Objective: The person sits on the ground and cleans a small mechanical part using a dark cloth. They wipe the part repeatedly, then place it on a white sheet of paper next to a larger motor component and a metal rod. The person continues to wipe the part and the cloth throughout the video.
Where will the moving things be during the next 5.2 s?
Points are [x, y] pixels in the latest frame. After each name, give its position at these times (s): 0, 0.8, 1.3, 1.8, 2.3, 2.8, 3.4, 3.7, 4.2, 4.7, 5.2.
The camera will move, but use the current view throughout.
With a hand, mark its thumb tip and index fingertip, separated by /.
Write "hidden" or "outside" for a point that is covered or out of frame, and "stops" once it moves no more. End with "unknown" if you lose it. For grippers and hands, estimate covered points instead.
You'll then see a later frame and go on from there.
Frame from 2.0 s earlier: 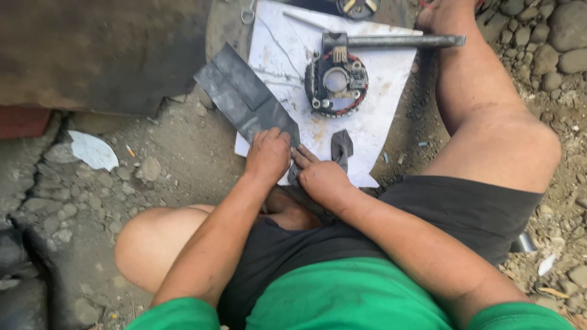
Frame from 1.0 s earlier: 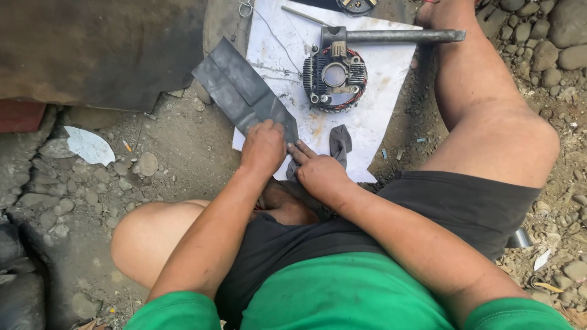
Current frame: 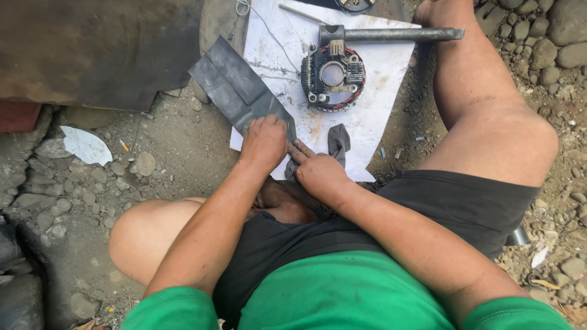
left hand: [283, 140]/[279, 133] [282, 136]/[277, 131] [274, 131]/[271, 129] [280, 136]/[277, 131] [283, 141]/[279, 131] [279, 139]/[278, 135] [280, 135]/[276, 131] [282, 134]/[277, 132] [283, 139]/[278, 136] [283, 130]/[277, 129] [280, 127]/[275, 126]

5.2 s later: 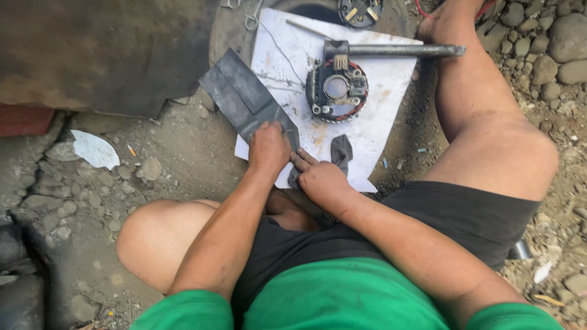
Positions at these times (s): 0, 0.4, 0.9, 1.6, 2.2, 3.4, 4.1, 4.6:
dark grey cloth: [340, 153] [340, 152] [342, 154] [340, 152] [340, 153] [340, 153] [339, 152] [328, 150]
small carbon brush with wire lead: [285, 133] hidden hidden [277, 120] [285, 132] hidden [279, 132] [286, 124]
left hand: [284, 136]/[279, 135] [283, 140]/[279, 139] [284, 141]/[280, 136] [283, 142]/[281, 135] [278, 137]/[277, 133] [285, 143]/[282, 139] [275, 135]/[272, 132] [282, 127]/[283, 112]
right hand: [303, 179]/[303, 178] [304, 178]/[304, 178] [305, 180]/[305, 180] [305, 179]/[303, 178] [304, 180]/[303, 178] [305, 179]/[304, 178] [306, 179]/[303, 178] [318, 145]/[321, 146]

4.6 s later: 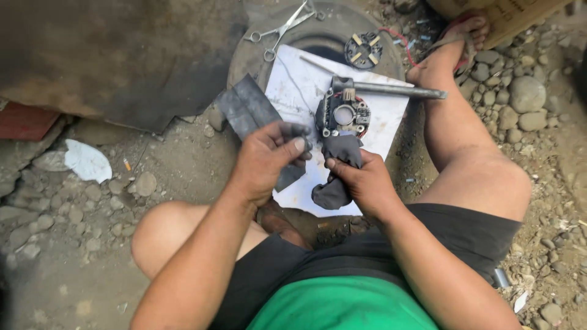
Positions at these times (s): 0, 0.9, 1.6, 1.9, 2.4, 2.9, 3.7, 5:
dark grey cloth: [338, 170] [353, 173] [360, 168] [361, 169] [345, 174] [341, 185] [346, 184] [348, 184]
small carbon brush with wire lead: [307, 142] [337, 150] [344, 153] [346, 155] [337, 155] [278, 161] [286, 160] [286, 155]
left hand: [304, 143]/[304, 132] [332, 144]/[334, 142] [336, 155]/[340, 144] [342, 160]/[343, 147] [337, 152]/[334, 140] [280, 163]/[276, 159] [283, 166]/[280, 164] [285, 159]/[279, 158]
right hand: [328, 165]/[330, 166] [347, 154]/[349, 157] [349, 157]/[356, 159] [350, 153]/[357, 155] [341, 161]/[341, 157] [303, 200]/[299, 197] [306, 201]/[301, 200] [308, 203]/[302, 202]

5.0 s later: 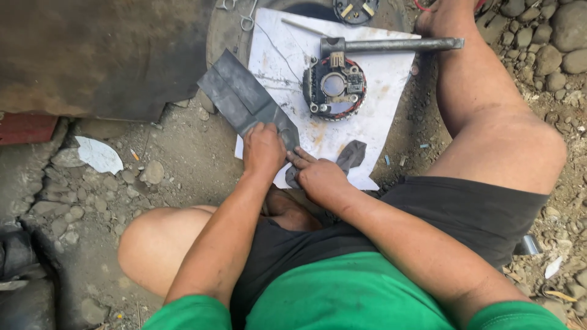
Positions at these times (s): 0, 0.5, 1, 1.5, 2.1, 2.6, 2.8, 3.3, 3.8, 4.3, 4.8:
small carbon brush with wire lead: [280, 132] [278, 128] [276, 124] [274, 121] hidden hidden hidden hidden hidden [275, 120] [277, 128]

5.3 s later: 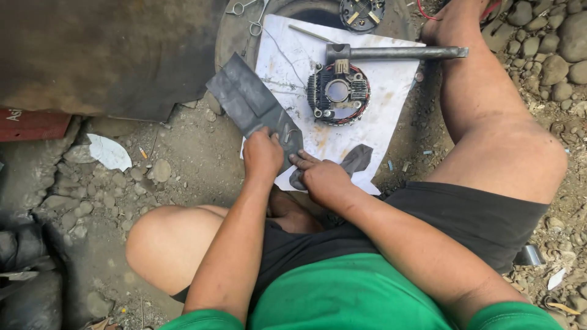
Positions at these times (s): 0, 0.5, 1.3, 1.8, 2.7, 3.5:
dark grey cloth: [354, 161] [354, 161] [337, 161] [337, 163] [380, 130] [372, 118]
small carbon brush with wire lead: [283, 139] [285, 135] [315, 139] [319, 146] [322, 111] [353, 108]
left hand: [276, 135]/[273, 138] [287, 136]/[278, 135] [306, 141]/[307, 129] [297, 155]/[303, 128] [315, 111]/[311, 110] [348, 110]/[349, 102]
right hand: [309, 184]/[302, 181] [308, 184]/[303, 182] [325, 147]/[331, 151] [327, 148]/[333, 147] [377, 106]/[382, 105] [362, 100]/[368, 106]

